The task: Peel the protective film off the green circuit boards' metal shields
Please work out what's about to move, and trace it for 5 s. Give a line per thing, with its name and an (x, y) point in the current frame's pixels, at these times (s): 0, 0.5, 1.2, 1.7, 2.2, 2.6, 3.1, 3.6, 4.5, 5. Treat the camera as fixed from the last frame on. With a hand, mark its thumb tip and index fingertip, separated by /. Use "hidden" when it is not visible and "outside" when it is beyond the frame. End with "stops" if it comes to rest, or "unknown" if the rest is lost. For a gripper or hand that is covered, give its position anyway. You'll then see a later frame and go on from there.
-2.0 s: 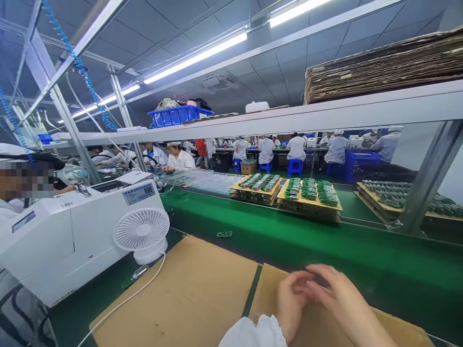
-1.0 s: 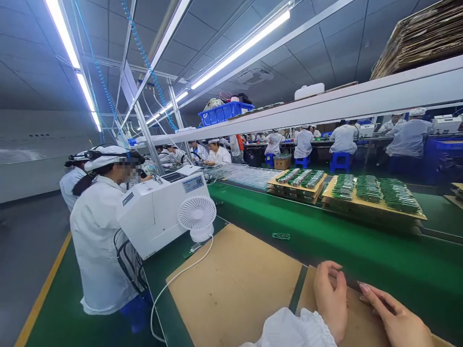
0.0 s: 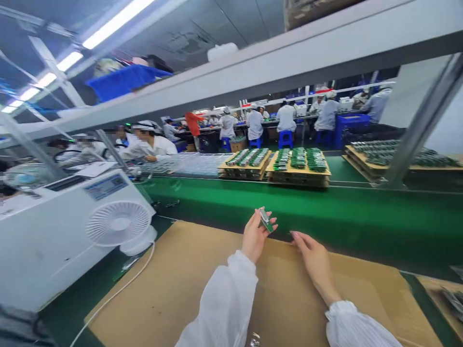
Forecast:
green circuit board with metal shield: (265, 220) (293, 230) (297, 227) (299, 229) (302, 232) (300, 232) (297, 234) (329, 266) (327, 283) (327, 284)
green circuit board with metal shield: (171, 203) (171, 203) (171, 203) (171, 203) (171, 203) (171, 203) (171, 203) (171, 203) (171, 203) (243, 213)
silver coin cell battery: (292, 232) (298, 229) (292, 230) hidden hidden hidden hidden (332, 225) stops
left hand: (261, 211)/(266, 209) (289, 230)/(288, 220) (288, 232)/(287, 224) (294, 234)/(286, 223) (305, 242)/(290, 226) (305, 242)/(290, 226) (299, 237)/(289, 221) (330, 279)/(316, 260) (324, 291)/(329, 273) (251, 207)/(248, 202)
right hand: (295, 234)/(290, 234) (301, 230)/(298, 228) (294, 232)/(290, 232) (296, 229)/(289, 233) (306, 226)/(291, 232) (302, 228)/(294, 237) (296, 232)/(293, 233) (331, 224)/(331, 227) stops

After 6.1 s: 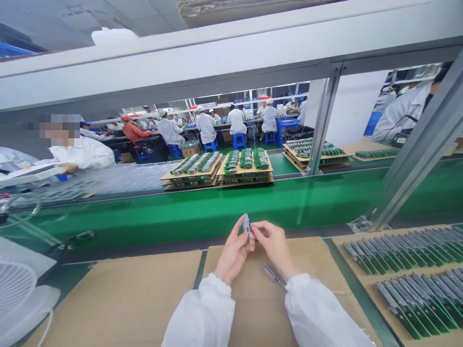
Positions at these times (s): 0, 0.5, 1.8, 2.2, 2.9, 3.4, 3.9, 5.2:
green circuit board with metal shield: (247, 227) (248, 228) (251, 229) (249, 229) (267, 286) (272, 282) stops
green circuit board with metal shield: (82, 236) (82, 236) (82, 236) (82, 236) (82, 236) (82, 236) (82, 236) (251, 224)
silver coin cell battery: (252, 226) hidden hidden hidden (265, 221) (263, 223) (261, 225) (254, 222)
left hand: (250, 231)/(245, 215) (251, 231)/(246, 215) (257, 232)/(248, 215) (255, 231)/(245, 218) (271, 306)/(267, 286) (269, 284)/(264, 275) (266, 280)/(261, 267) (249, 231)/(249, 219)
right hand: (251, 228)/(248, 228) (252, 227)/(249, 227) (256, 224)/(251, 224) (257, 224)/(254, 227) (268, 218)/(263, 220) (267, 220)/(261, 222) (263, 223)/(260, 225) (255, 225)/(252, 224)

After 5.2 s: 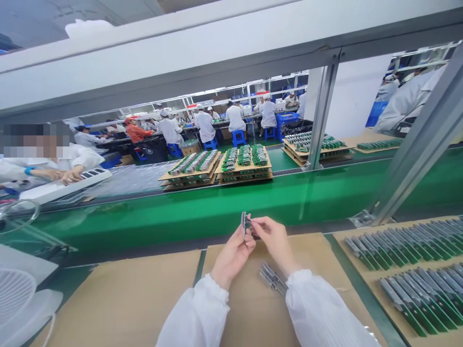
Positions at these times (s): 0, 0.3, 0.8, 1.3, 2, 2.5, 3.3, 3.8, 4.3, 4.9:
green circuit board with metal shield: (245, 225) (245, 225) (244, 224) (244, 226) (246, 226) (248, 226) (241, 228) (251, 251) (266, 296) (265, 300)
silver coin cell battery: (251, 221) (250, 222) (249, 222) hidden hidden hidden (256, 223) (266, 221) (265, 222) (265, 225)
left hand: (247, 229)/(247, 218) (249, 231)/(247, 216) (248, 231)/(245, 216) (249, 231)/(246, 215) (251, 227)/(243, 210) (257, 229)/(247, 208) (252, 232)/(246, 218) (261, 265)/(251, 244) (274, 309)/(265, 291) (235, 278)/(233, 258)
right hand: (252, 223)/(249, 223) (253, 226)/(247, 226) (252, 224)/(247, 223) (252, 225)/(247, 224) (252, 221)/(246, 221) (255, 222)/(248, 218) (259, 219)/(256, 222) (268, 217)/(265, 220) (268, 220)/(264, 221) (268, 223)/(264, 224)

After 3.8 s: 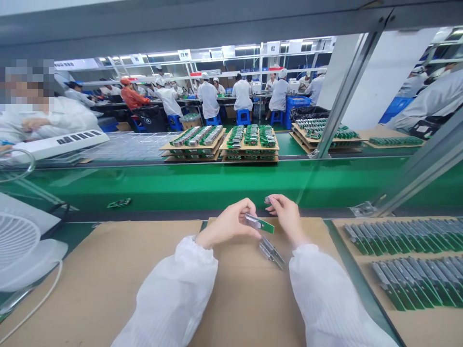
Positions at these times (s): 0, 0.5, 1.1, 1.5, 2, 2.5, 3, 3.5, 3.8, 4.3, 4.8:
green circuit board with metal shield: (258, 223) (264, 265) stops
green circuit board with metal shield: (119, 203) (119, 203) (119, 203) (119, 203) (141, 210) (198, 186) hidden hidden hidden hidden (230, 229)
silver coin cell battery: (268, 200) (266, 202) (266, 204) (266, 207) (265, 206) (265, 198) (271, 200) (253, 205) (258, 203) hidden hidden
left hand: (262, 239)/(253, 219) (269, 277)/(261, 261) (235, 248)/(233, 230) (176, 299)/(180, 267) (168, 216)/(170, 211) (203, 182)/(205, 181) (244, 226)/(249, 211) (248, 225)/(250, 192) (252, 219)/(244, 179) (266, 218)/(243, 183) (265, 225)/(257, 197)
right hand: (270, 197)/(266, 200) (269, 200)/(265, 201) (269, 203)/(265, 204) (269, 205)/(265, 207) (267, 204)/(263, 206) (266, 195)/(263, 198) (281, 211)/(269, 209) (260, 221)/(247, 218) (267, 212)/(254, 214) (261, 200)/(241, 202) (258, 208)/(248, 211)

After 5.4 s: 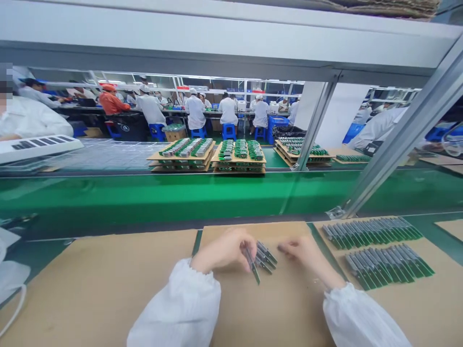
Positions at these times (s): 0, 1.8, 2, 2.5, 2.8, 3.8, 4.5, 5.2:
silver coin cell battery: (280, 248) (276, 236) stops
left hand: (257, 276)/(252, 261) (251, 231)/(251, 227) stops
right hand: (281, 244)/(281, 255) (413, 232)/(414, 229) (412, 229)/(413, 227) (416, 229)/(417, 227) unknown

